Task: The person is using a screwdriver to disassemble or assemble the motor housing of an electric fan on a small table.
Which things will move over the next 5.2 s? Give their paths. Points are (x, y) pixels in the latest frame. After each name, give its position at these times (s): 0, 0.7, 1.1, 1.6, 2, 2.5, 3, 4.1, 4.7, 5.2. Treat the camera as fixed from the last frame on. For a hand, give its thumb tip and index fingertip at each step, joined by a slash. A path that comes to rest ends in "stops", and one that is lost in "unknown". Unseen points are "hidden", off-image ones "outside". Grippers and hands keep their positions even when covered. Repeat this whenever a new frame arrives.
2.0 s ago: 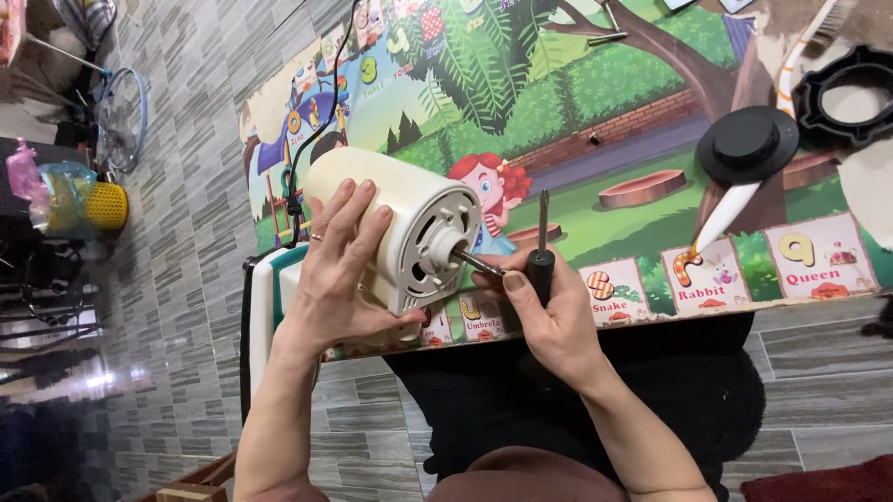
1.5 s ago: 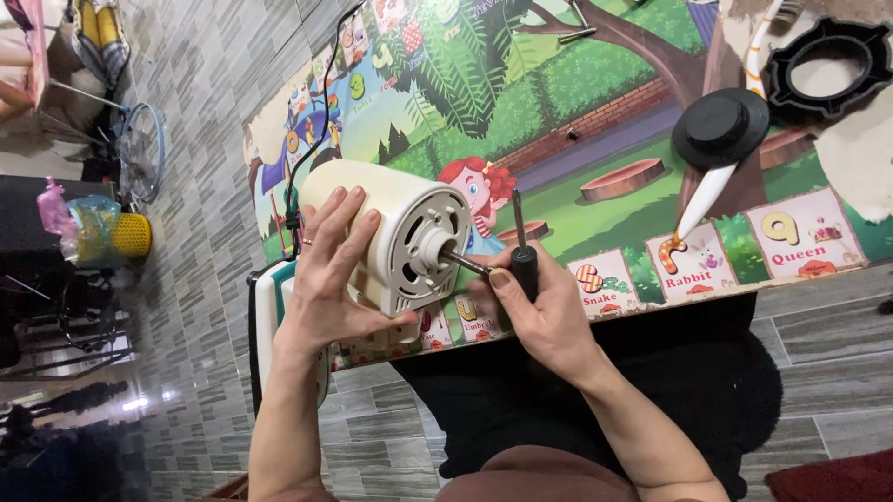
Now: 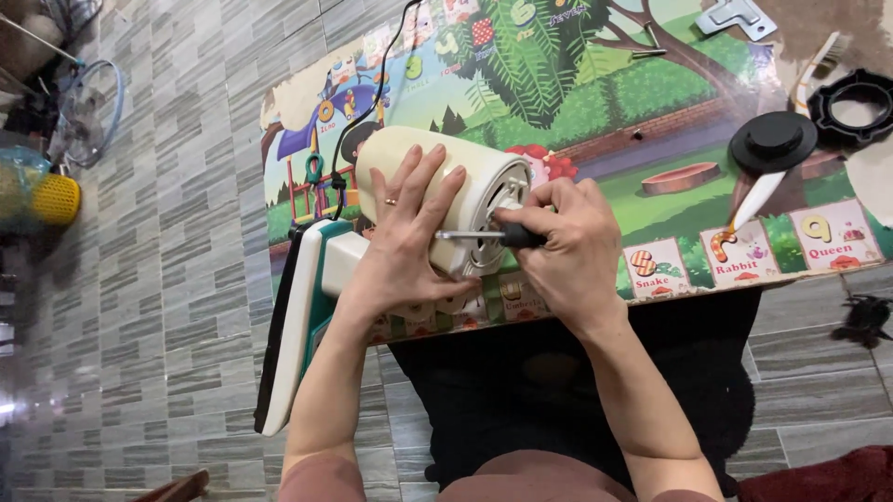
black-handled screwdriver: (512, 236) (521, 235) (513, 243) (524, 256) (518, 264) (531, 260) (603, 244) (574, 234) stops
left hand: (488, 281)/(466, 170) (480, 289)/(469, 174) (484, 286)/(470, 174) (495, 237)/(474, 170) (495, 214)/(495, 202) (494, 213)/(495, 209) (498, 231)/(498, 215) (497, 230)/(501, 210) (479, 216)/(484, 179) (490, 223)/(487, 179)
right hand: (503, 226)/(497, 216) (498, 230)/(498, 217) (493, 227)/(491, 216) (504, 234)/(494, 214) (501, 240)/(482, 214) (505, 250)/(489, 208) (618, 260)/(622, 227) (606, 255)/(586, 211) (609, 262)/(602, 233) (595, 263)/(611, 233)

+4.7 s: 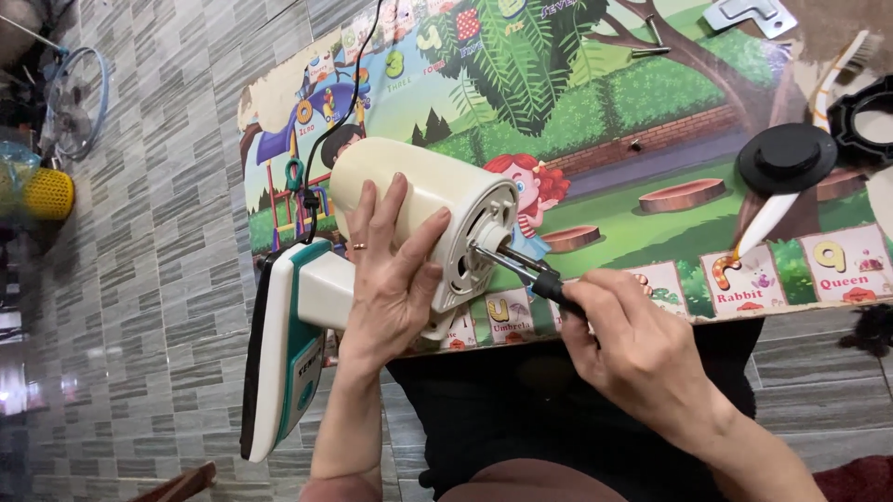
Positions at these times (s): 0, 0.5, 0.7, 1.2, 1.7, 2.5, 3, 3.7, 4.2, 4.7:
left hand: (446, 257)/(450, 216) (458, 267)/(453, 216) (456, 267)/(450, 217) (472, 281)/(455, 217) (491, 311)/(456, 214) (488, 301)/(458, 213) (484, 300)/(458, 213) (488, 304)/(457, 216) stops
right hand: (585, 304)/(576, 278) (572, 303)/(586, 274) (575, 301)/(579, 277) (585, 301)/(593, 276) (591, 308)/(595, 280) (587, 305)/(588, 278) (573, 296)/(582, 287) (581, 317)/(605, 272) stops

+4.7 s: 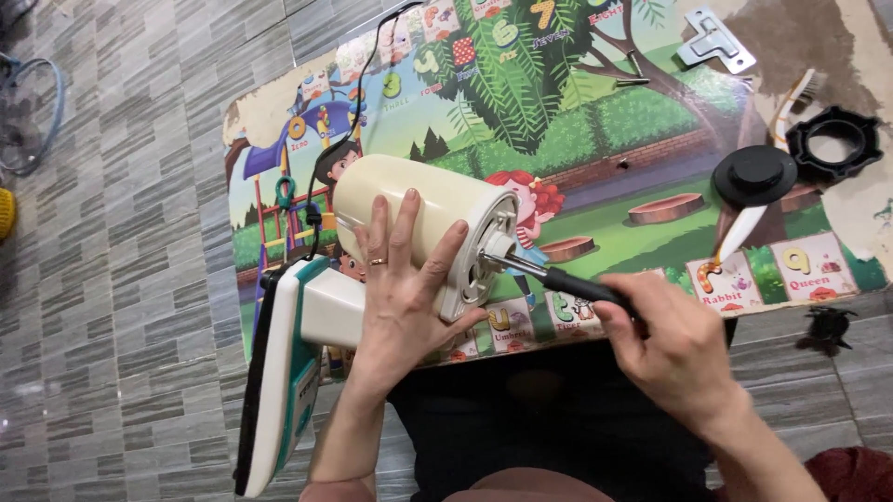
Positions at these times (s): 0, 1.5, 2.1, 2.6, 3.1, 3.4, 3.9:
right hand: (603, 304)/(608, 281) (604, 331)/(623, 301) (605, 327)/(626, 297) (593, 305)/(597, 283) (583, 313)/(592, 291) (582, 325)/(583, 291) (580, 316)/(587, 293)

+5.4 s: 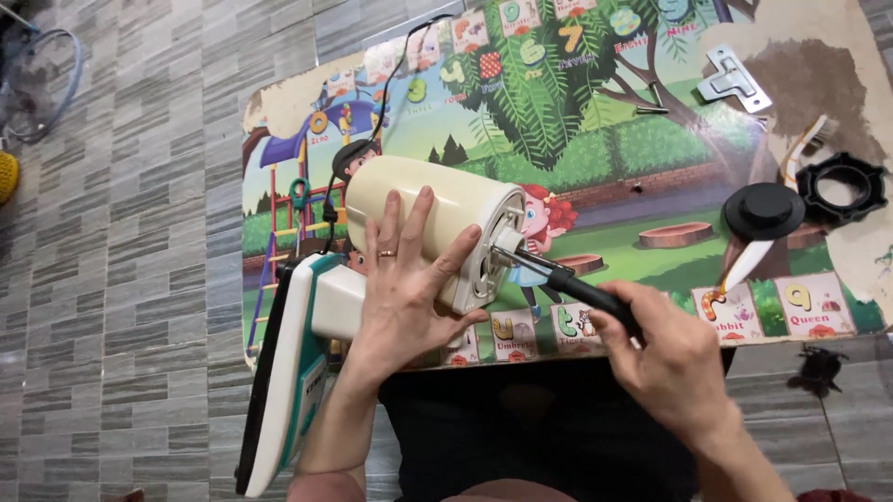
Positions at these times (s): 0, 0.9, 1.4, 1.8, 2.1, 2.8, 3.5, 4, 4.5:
black-handled screwdriver: (561, 280) (557, 274) (559, 275) (564, 270) (564, 273) (696, 206) (625, 180) (635, 171) (655, 258)
left hand: (489, 312)/(481, 229) (486, 311)/(478, 226) (491, 314)/(481, 228) (498, 308)/(484, 229) (500, 309)/(486, 232) (552, 410)/(538, 404) (542, 384)/(535, 376) (551, 386)/(549, 383) (567, 421)/(574, 416)
right hand: (599, 315)/(610, 284) (588, 298)/(591, 284) (592, 296)/(581, 296) (598, 291)/(601, 265) (600, 291)/(593, 281) (686, 231)/(713, 226) (632, 195)/(639, 184) (645, 191)/(655, 183) (633, 296)/(633, 287)

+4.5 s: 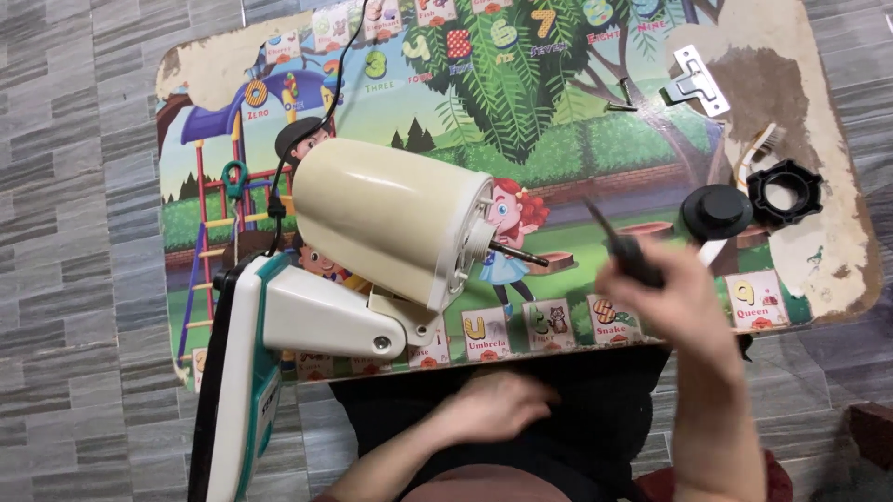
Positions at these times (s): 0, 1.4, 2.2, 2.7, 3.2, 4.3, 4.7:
black-handled screwdriver: (624, 251) (584, 365) (561, 359) (547, 329) (535, 312) (548, 284) (543, 292)
small dark screw: hidden (500, 322) (493, 319) (477, 283) (462, 274) hidden hidden
left hand: (533, 405)/(538, 399) (490, 330)/(501, 317) (491, 329)/(501, 311) (476, 298)/(488, 277) (468, 289)/(482, 273) (418, 273)/(342, 222) (409, 207)/(334, 167)
right hand: (603, 288)/(602, 278) (599, 389)/(614, 373) (568, 379)/(575, 346) (555, 343)/(559, 314) (545, 326)/(545, 296) (572, 292)/(567, 279) (562, 305)/(564, 290)

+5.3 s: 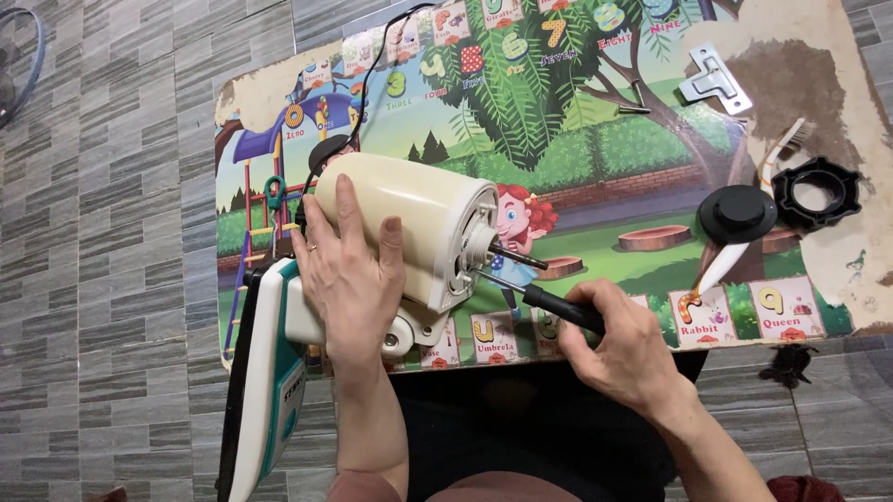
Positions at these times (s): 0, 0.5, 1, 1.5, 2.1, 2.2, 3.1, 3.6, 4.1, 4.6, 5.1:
left hand: (399, 219)/(346, 178) (396, 218)/(341, 176) (393, 217)/(341, 175) (398, 217)/(346, 176) (399, 218)/(346, 175) (399, 218)/(347, 176) (399, 221)/(349, 181) (401, 217)/(351, 179) (401, 217)/(351, 179) (488, 308)/(467, 255) (502, 282)/(507, 280)
right hand: (555, 321)/(569, 298) (574, 324)/(590, 290) (561, 320)/(576, 291) (577, 319)/(593, 293) (588, 316)/(603, 298) (583, 309)/(595, 297) (580, 314)/(585, 294) (576, 313)/(586, 295) (581, 323)/(595, 292) (580, 312)/(588, 307) (664, 281)/(681, 261)

